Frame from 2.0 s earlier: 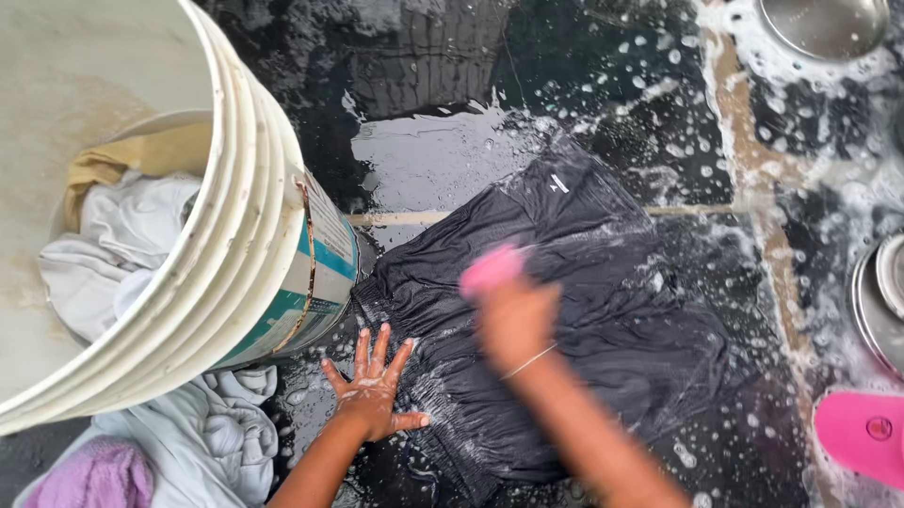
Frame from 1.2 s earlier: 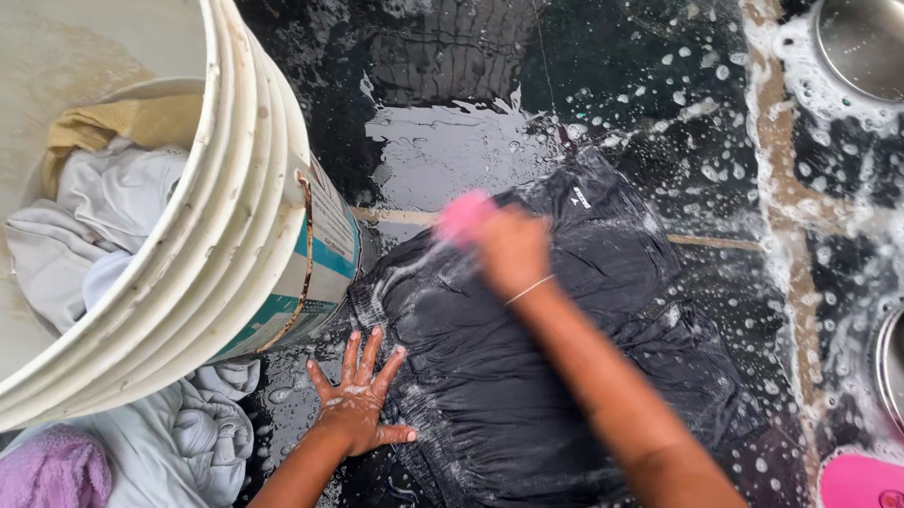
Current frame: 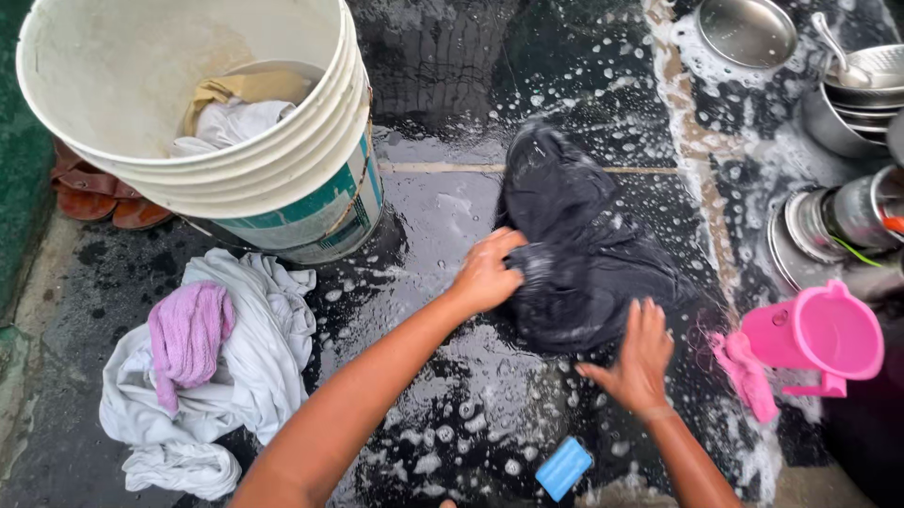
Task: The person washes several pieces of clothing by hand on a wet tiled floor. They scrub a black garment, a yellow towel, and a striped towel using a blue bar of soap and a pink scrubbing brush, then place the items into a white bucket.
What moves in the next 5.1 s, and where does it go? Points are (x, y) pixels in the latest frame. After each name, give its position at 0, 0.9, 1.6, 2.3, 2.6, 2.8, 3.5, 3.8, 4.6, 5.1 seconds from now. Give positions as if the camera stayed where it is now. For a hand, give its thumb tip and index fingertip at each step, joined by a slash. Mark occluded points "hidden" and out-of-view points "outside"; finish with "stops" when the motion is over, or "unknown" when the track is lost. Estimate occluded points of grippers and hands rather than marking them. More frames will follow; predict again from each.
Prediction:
black shorts: (579, 254) (554, 362) (560, 351) (627, 314) (609, 268) (592, 247) (583, 220) (688, 223) (254, 399) (258, 426)
left hand: (517, 271)/(521, 256) (526, 249)/(555, 268) (552, 360)/(587, 357) (690, 356)/(651, 298) (648, 296)/(586, 228) (635, 256)/(571, 201) (647, 238)/(600, 209) (692, 273)/(639, 217) (223, 469)/(264, 401) (259, 313)/(239, 295)
right hand: (581, 365)/(639, 304) (606, 307)/(626, 245) (659, 226)/(632, 217) (661, 241)/(643, 222) (629, 200)/(645, 192) (617, 175)/(639, 184) (656, 261)/(610, 235) (651, 248)/(603, 234) (463, 462)/(443, 414) (526, 276)/(540, 248)

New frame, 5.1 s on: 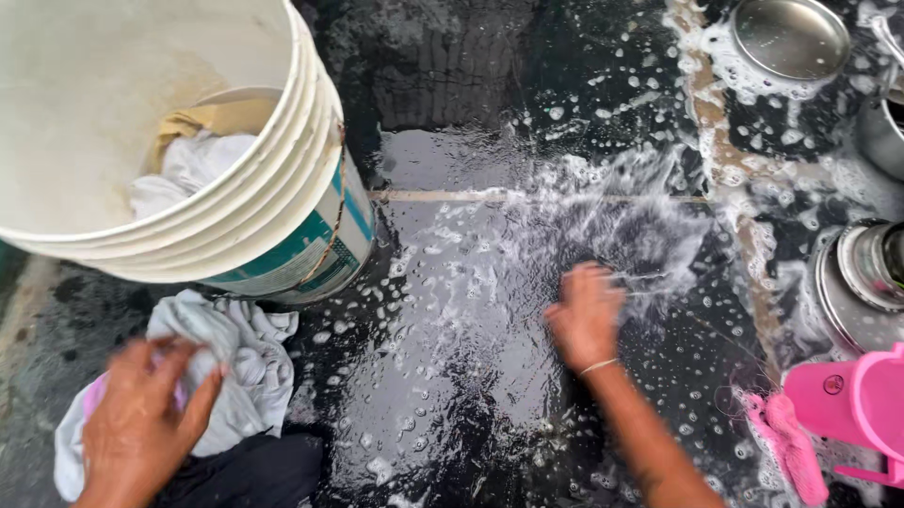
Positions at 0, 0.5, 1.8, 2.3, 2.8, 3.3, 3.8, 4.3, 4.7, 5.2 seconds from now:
blue soap bar: outside outside outside outside outside outside (655, 394) (611, 367) (578, 347) (582, 349)
white and teal bucket: (184, 155) (207, 137) (354, 205) (297, 115) (236, 121) (273, 156) stops
small black cloth: hidden hidden (406, 276) (550, 187) (598, 371) (602, 353) (591, 360) (560, 364) (598, 364) (573, 376)
left hand: (227, 376)/(207, 353) (254, 195)/(192, 171) (412, 421)/(361, 417) (355, 360)/(297, 341) (311, 250)/(275, 203) (597, 406)/(608, 382) (576, 450)/(571, 402) (576, 455)/(564, 405) (576, 455)/(564, 400) (578, 451)/(567, 396)
right hand: (532, 320)/(548, 290) (538, 270)/(560, 240) (393, 257)/(386, 240) (578, 199)/(576, 149) (642, 351)/(644, 345) outside (606, 372)/(630, 389) (565, 345)/(561, 328) (558, 357)/(576, 326) (592, 314)/(592, 324)

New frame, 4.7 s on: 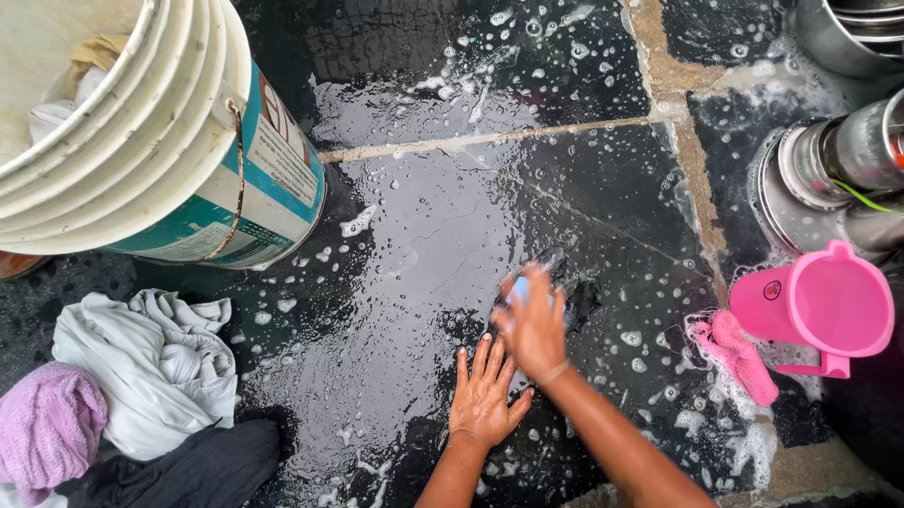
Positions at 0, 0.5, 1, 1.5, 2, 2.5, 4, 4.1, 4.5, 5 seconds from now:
blue soap bar: (520, 289) (530, 292) (561, 453) stops
small black cloth: (544, 303) (520, 318) (536, 309) (534, 289) (524, 325) (525, 336) (540, 303) (520, 345) (552, 283) (591, 290)
left hand: (529, 393)/(514, 343) (530, 388)/(516, 338) (526, 380)/(518, 340) (550, 384)/(540, 340) (547, 376)/(544, 337) (547, 378)/(546, 338) (557, 379)/(547, 336) (545, 393)/(540, 363) (555, 378)/(541, 332) (551, 388)/(535, 346)
right hand: (503, 302)/(518, 269) (538, 256)/(539, 266) (554, 361)/(570, 373) (530, 266)/(552, 236) (523, 299)/(529, 276) (523, 300)/(531, 270) (551, 259)/(544, 252) (506, 382)/(506, 348) (568, 221)/(582, 200) (612, 295)/(618, 282)

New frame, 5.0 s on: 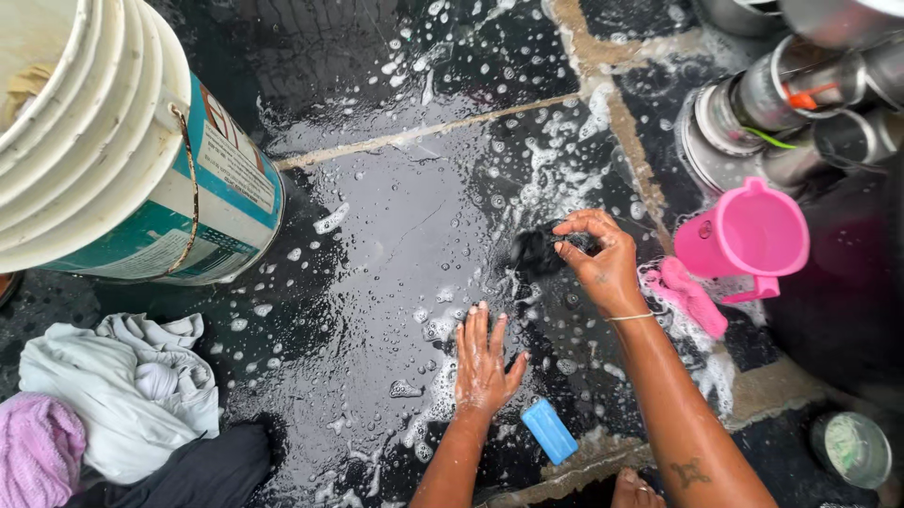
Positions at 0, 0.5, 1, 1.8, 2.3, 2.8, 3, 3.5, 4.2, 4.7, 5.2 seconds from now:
white and teal bucket: (127, 144) (127, 144) (127, 144) (127, 144) (127, 144) (127, 144) (127, 144) (127, 144) (127, 144) (46, 85) (98, 61)
small black cloth: (540, 253) (528, 266) (519, 277) (523, 287) (506, 291) (469, 285) (481, 277) (527, 214) (374, 282) (248, 340) (248, 340)
left hand: (523, 354)/(501, 316) (550, 356)/(536, 301) (550, 353)/(536, 298) (557, 361)/(537, 304) (535, 341)/(521, 310) (452, 260)/(467, 255) (473, 253)/(499, 252) (488, 204)/(416, 174) (61, 168)/outside (81, 144)/(16, 156) (103, 151)/(34, 164)
right hand: (560, 254)/(562, 240) (535, 318)/(539, 291) (514, 254)/(509, 229) (517, 267)/(520, 249) (490, 254)/(498, 224) (486, 274)/(487, 264) (476, 251)/(497, 221) (515, 189)/(512, 194) (370, 262)/(367, 272) (481, 296)/(478, 246) (351, 337)/(334, 276)

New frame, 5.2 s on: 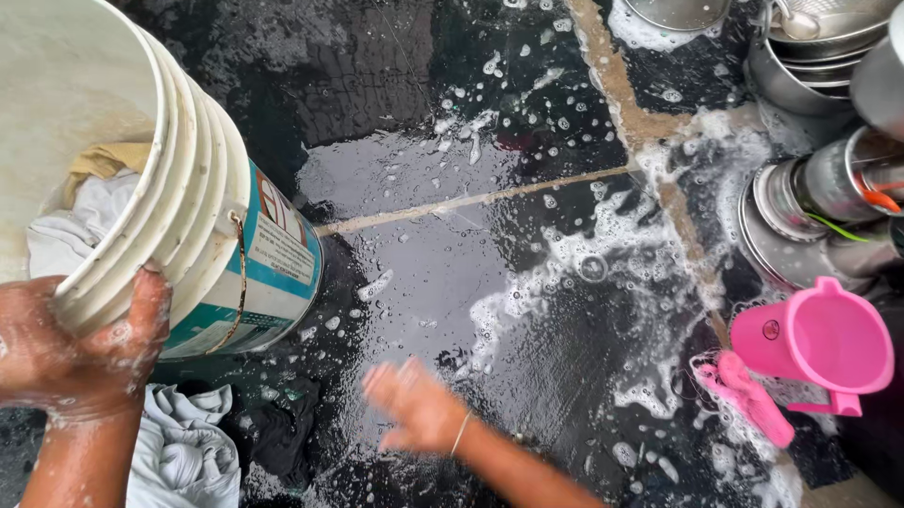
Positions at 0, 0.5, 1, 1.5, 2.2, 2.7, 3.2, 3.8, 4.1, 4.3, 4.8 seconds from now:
white and teal bucket: (148, 190) (125, 217) (66, 262) (289, 292) (241, 262) (204, 248) (39, 216) (134, 238) stops
yellow towel: (106, 161) (106, 161) (106, 161) (185, 212) (250, 255) (414, 256) (704, 258) (584, 329) (582, 336) (556, 350) (525, 394)
left hand: (149, 303)/(80, 324) (170, 289)/(98, 326) (263, 418)/(220, 449) (395, 476)/(357, 491) (370, 464)/(330, 475) (344, 446)/(305, 455) (143, 268)/(108, 295) (520, 377)/(502, 366) (556, 329)/(555, 330) (550, 332)/(554, 327) (460, 425)/(463, 393)
right hand: (381, 448)/(366, 381) (616, 361)/(647, 334) (513, 363)/(516, 325) (221, 266)/(149, 217) (227, 297)/(219, 263) unknown

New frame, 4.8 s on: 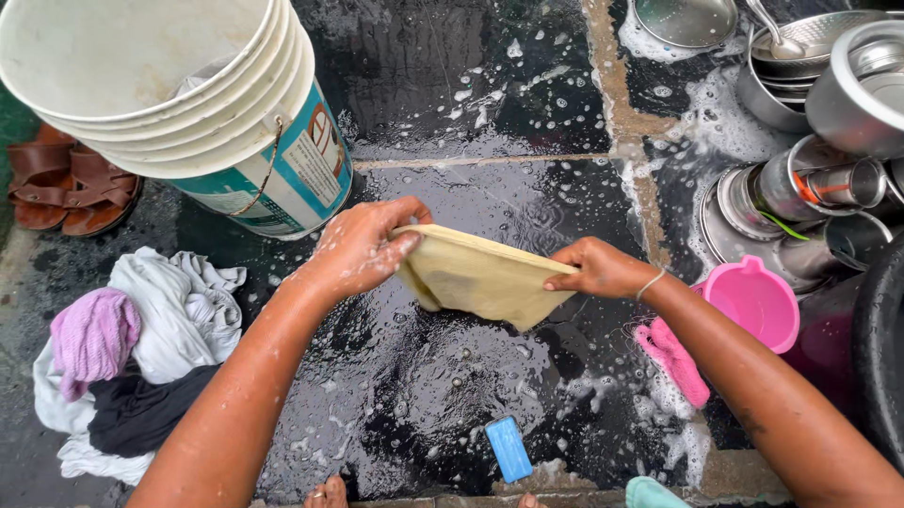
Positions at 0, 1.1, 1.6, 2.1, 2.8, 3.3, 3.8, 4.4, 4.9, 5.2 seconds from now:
blue soap bar: (508, 449) (508, 449) (508, 449) (508, 449) (499, 443) (473, 269) (610, 261) (586, 268) (561, 265) (596, 266)
yellow towel: (483, 277) (541, 198) (530, 222) (528, 222) (518, 232) (497, 240) (510, 237) (500, 243) stops
pink plastic mug: (749, 305) (749, 305) (689, 299) (662, 297) (750, 298) stops
left hand: (415, 239)/(424, 223) (400, 289)/(402, 281) (449, 320)/(447, 313) (481, 272)/(482, 256) (412, 313)/(409, 282) (393, 322)/(382, 287) (397, 322)/(388, 290) (391, 331)/(383, 300) (385, 336)/(375, 303) (401, 270)/(390, 237)
right hand: (551, 284)/(547, 277) (738, 230)/(742, 211) (693, 318)/(687, 304) (666, 307)/(670, 291) (498, 469)/(488, 436) (459, 263)/(470, 261) (581, 258)/(601, 248) (562, 263)/(584, 253) (539, 267)/(560, 242) (603, 275)/(607, 257)

